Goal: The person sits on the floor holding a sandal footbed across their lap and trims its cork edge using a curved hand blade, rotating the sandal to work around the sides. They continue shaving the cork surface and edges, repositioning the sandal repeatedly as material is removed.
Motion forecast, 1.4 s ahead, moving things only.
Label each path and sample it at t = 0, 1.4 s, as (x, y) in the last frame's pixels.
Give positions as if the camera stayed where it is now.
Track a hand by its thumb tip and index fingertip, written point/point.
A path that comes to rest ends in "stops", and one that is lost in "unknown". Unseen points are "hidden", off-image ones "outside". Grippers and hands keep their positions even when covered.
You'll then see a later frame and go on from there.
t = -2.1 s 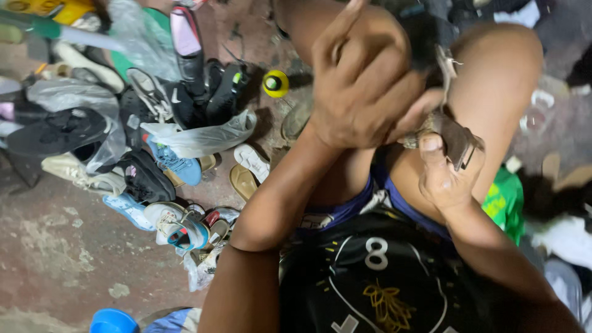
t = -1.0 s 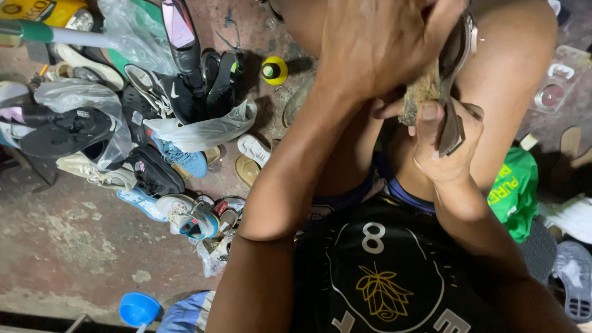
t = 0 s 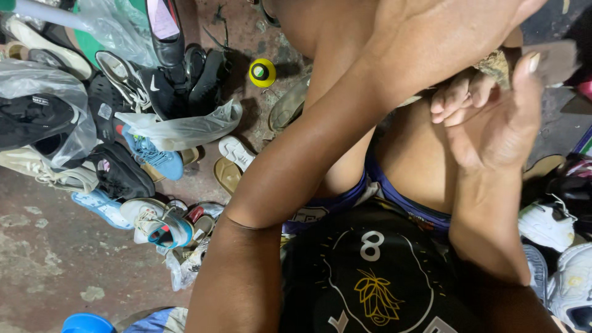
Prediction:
cork sandal with brown straps: (486, 57) (444, 91)
left hand: (521, 3)/(518, 46) (455, 53)/(457, 24)
right hand: (539, 69)/(481, 118) (435, 133)/(405, 142)

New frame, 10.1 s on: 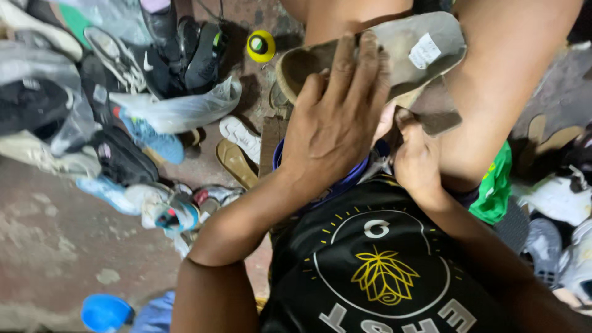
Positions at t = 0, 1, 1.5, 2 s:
cork sandal with brown straps: (375, 63) (424, 45) (426, 49) (451, 34)
left hand: (379, 105)/(379, 58) (414, 86)/(429, 41) (446, 50)/outside unknown
right hand: (398, 126)/(399, 109) (457, 81)/(430, 86) (475, 57)/(432, 52) (502, 24)/(469, 85)

